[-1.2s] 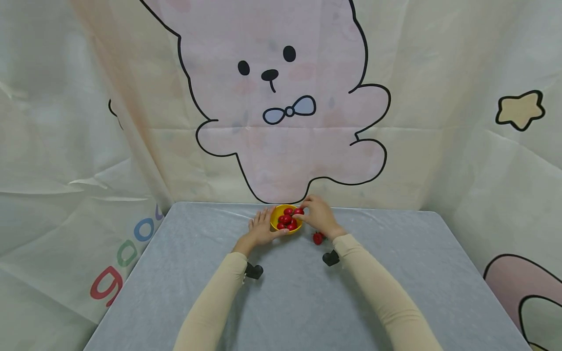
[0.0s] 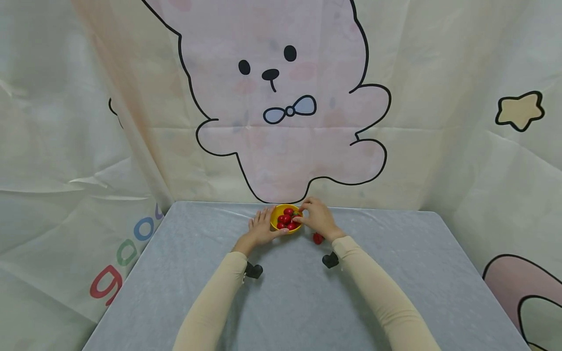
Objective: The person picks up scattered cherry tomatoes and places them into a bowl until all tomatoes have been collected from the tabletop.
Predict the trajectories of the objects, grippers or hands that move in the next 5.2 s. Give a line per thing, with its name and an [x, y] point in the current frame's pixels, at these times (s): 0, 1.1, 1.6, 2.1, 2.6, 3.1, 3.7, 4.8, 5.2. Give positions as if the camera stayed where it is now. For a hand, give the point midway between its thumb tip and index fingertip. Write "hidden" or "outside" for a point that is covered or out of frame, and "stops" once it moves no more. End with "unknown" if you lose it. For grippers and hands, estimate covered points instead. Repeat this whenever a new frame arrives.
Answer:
red cherry tomato: [325, 233] [325, 233] [325, 233] [325, 233] [325, 233] [325, 233] [324, 232] [325, 226] [324, 221]
right hand: [300, 218] [301, 213] [305, 208] [315, 212] [322, 218] [328, 228] [328, 234] [329, 230] [328, 225]

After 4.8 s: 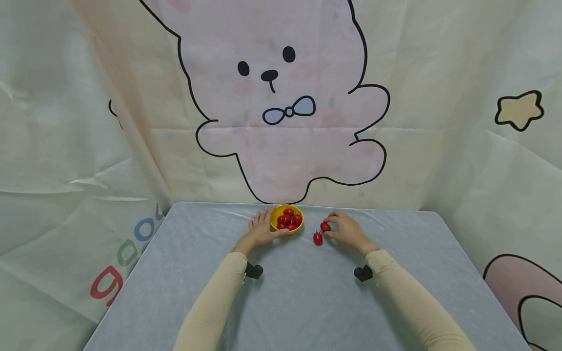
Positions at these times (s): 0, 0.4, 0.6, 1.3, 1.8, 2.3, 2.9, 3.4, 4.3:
red cherry tomato: [325, 226] [323, 222] [320, 217] [301, 208] [291, 207] [285, 207] [281, 208] [278, 211] [278, 212]
right hand: [329, 230] [327, 225] [323, 220] [304, 212] [293, 210] [287, 210] [282, 211] [283, 211] [301, 207]

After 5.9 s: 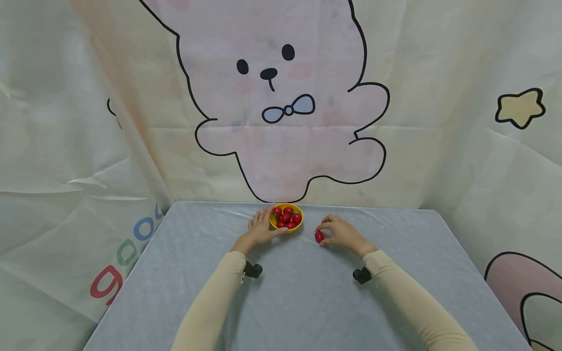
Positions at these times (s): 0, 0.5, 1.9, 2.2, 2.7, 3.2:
red cherry tomato: [319, 236] [318, 235] [307, 214] [296, 212] [286, 212] [282, 214]
right hand: [322, 240] [321, 241] [310, 219] [299, 216] [283, 216] [280, 218]

